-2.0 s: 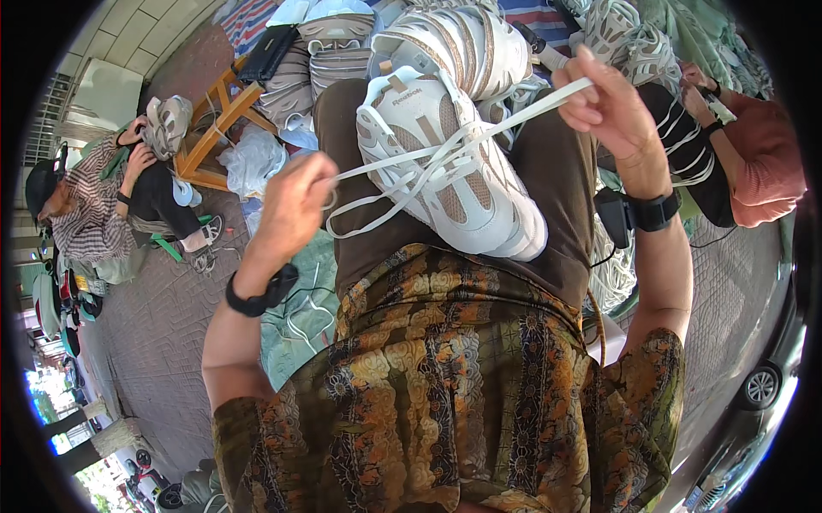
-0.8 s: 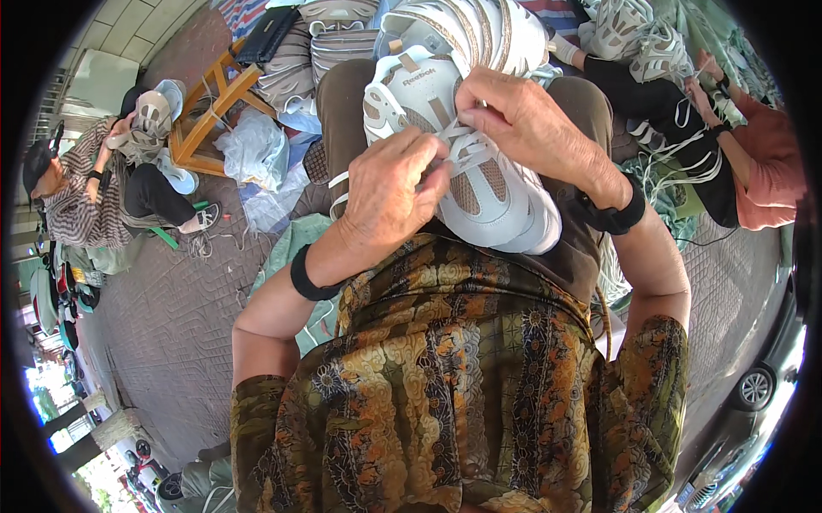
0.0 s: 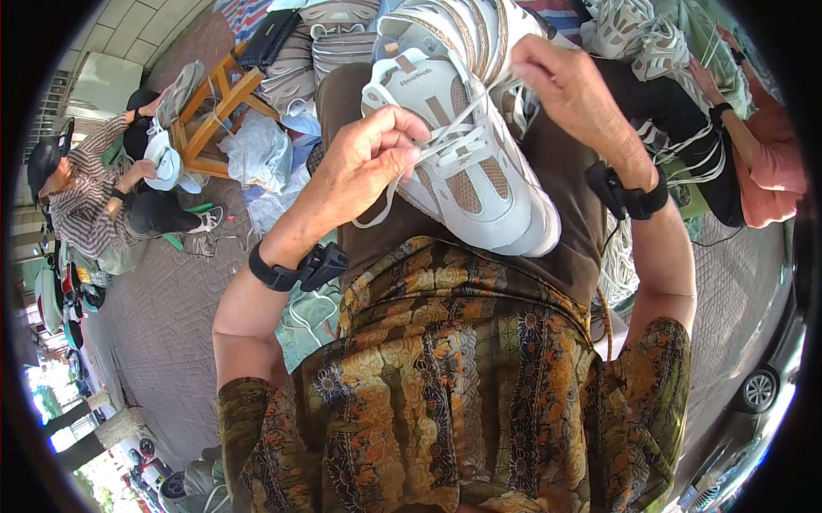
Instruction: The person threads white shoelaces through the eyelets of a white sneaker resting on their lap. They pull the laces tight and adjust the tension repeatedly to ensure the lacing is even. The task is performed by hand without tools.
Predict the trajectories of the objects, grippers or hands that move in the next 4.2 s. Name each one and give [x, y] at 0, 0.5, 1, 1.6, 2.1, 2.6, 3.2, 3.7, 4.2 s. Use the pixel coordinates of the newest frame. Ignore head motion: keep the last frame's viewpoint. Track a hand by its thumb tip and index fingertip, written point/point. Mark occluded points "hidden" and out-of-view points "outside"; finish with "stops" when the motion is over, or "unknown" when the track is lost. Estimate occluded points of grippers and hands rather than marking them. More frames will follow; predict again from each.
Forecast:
white shoelace: [452, 139] [458, 134] [454, 139] [445, 151] [464, 141] [466, 137] [461, 141] [465, 155] [469, 162]
left hand: [421, 154]/[423, 143] [418, 155]/[410, 149] [402, 154]/[402, 174] [415, 159]/[412, 174] [433, 167]/[434, 158] [438, 154]/[433, 138] [437, 158]/[431, 146] [443, 168]/[436, 161] [437, 180]/[438, 166]
right hand: [521, 68]/[526, 66] [624, 54]/[627, 49] [650, 63]/[655, 62] [475, 136]/[475, 124] [532, 92]/[536, 87] [517, 85]/[508, 76] [497, 121]/[482, 110] [497, 159]/[494, 149] [501, 170]/[493, 154]

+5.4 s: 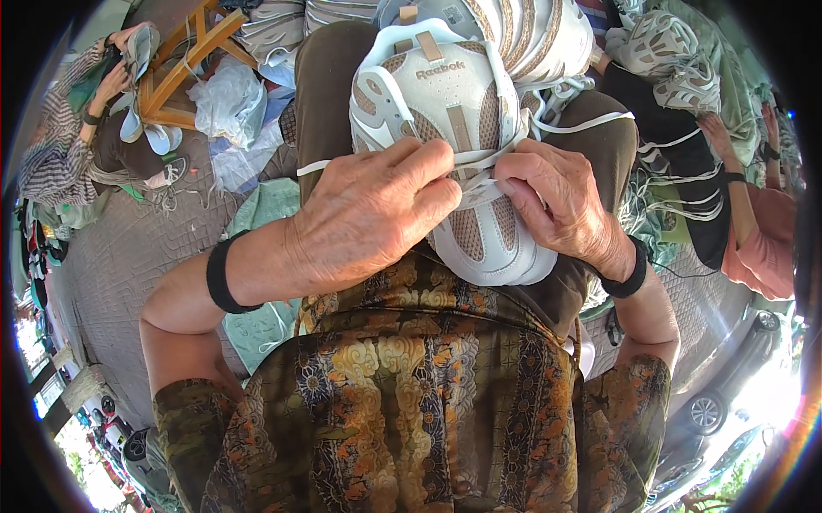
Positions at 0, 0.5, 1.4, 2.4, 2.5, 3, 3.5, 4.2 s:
white shoelace: [475, 169] [462, 165] [465, 166] [473, 154] [469, 155] [467, 151] [467, 144] [456, 137]
left hand: [422, 202]/[433, 195] [404, 165]/[423, 163] [433, 203]/[427, 194] [434, 190]/[438, 151] [428, 184]/[429, 144] [388, 165]/[386, 156] [361, 162]/[360, 146] [251, 174]/[258, 160]
right hand: [505, 181]/[504, 172] [501, 179]/[500, 170] [504, 155]/[507, 144] [582, 116]/[567, 94] [591, 104]/[575, 79] [624, 58]/[612, 48] [630, 116]/[631, 115] [686, 115]/[681, 97]

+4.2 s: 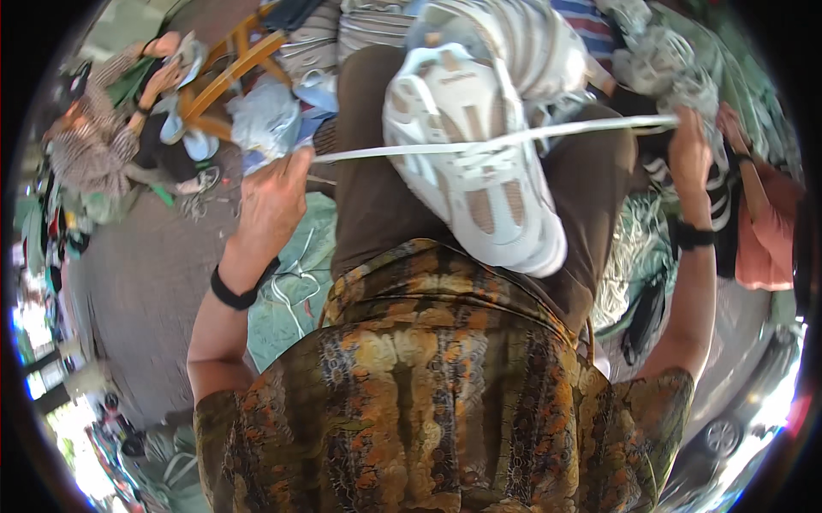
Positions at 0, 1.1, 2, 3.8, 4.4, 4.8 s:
left hand: [296, 168]/[304, 156] [177, 253]/[177, 250] [167, 261]/[166, 255] [168, 250]/[167, 245] [430, 127]/[433, 118] [432, 148]/[435, 137]
right hand: [684, 126]/[678, 109] [752, 338]/[757, 332] [552, 181]/[553, 163] [729, 299]/[729, 296] [561, 133]/[554, 126] [536, 128]/[534, 120]

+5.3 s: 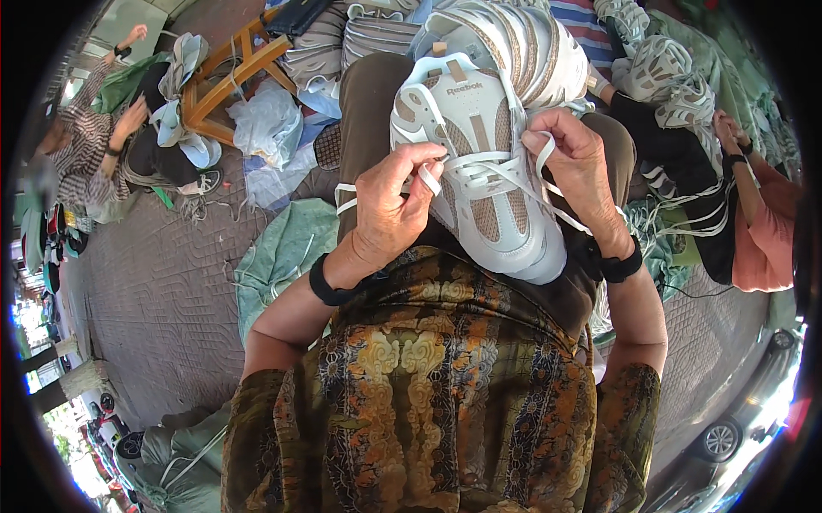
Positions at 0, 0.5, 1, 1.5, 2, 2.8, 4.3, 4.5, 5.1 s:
white shoelace: [483, 169] [485, 169] [485, 170] [484, 173] [481, 174] [492, 190] [503, 145] [496, 145] [483, 153]
white and tan sneaker upper: [480, 169] [483, 169] [485, 167] [484, 173] [484, 174] [506, 175] [506, 175] [506, 175] [499, 176]
left hand: [442, 165]/[440, 147] [443, 158]/[453, 134] [417, 122]/[431, 97] [434, 174]/[438, 146] [451, 158]/[432, 152] [506, 334]/[521, 327] [446, 134]/[445, 126] [432, 131]/[431, 125] [267, 187]/[263, 188]
right hand: [527, 137]/[530, 139] [524, 141]/[530, 144] [565, 110]/[559, 100] [529, 143]/[523, 133] [529, 137]/[528, 132] [380, 121]/[393, 125] [598, 132]/[597, 128] [585, 135]/[589, 126] [549, 132]/[535, 131]

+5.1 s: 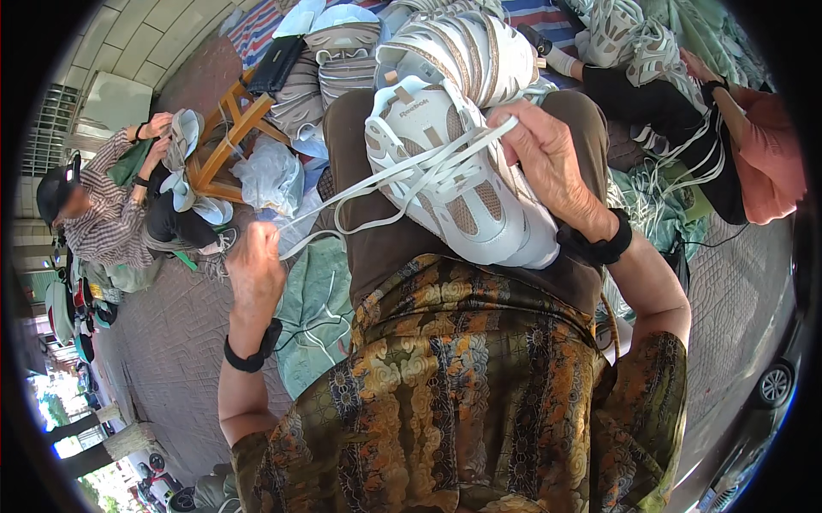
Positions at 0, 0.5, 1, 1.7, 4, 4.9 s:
left hand: [275, 232]/[271, 233] [249, 247]/[248, 249] [424, 196]/[417, 178] [420, 180]/[415, 175] [409, 173]/[417, 140] [419, 147]/[410, 147]
right hand: [502, 123]/[492, 126] [485, 141]/[483, 134] [465, 137]/[464, 131] [474, 114]/[479, 114] outside [510, 127]/[507, 118]

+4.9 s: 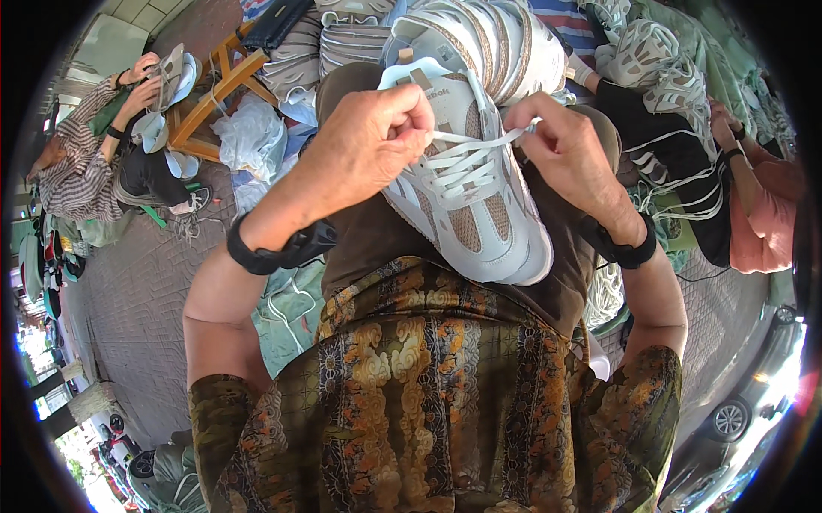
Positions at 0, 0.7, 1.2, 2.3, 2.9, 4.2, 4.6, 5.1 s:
left hand: [428, 138]/[417, 137] [377, 183]/[375, 190] [343, 198]/[339, 204] [228, 200]/[226, 191] [204, 237]/[204, 236] [230, 269]/[230, 267] [237, 248]/[237, 244] [384, 153]/[387, 143]
right hand: [528, 134]/[528, 125] [570, 152]/[562, 137] [572, 104]/[555, 88] [719, 215]/[715, 213] [718, 248]/[717, 240] [508, 128]/[505, 121] [502, 121]/[502, 111] [502, 131]/[510, 132]

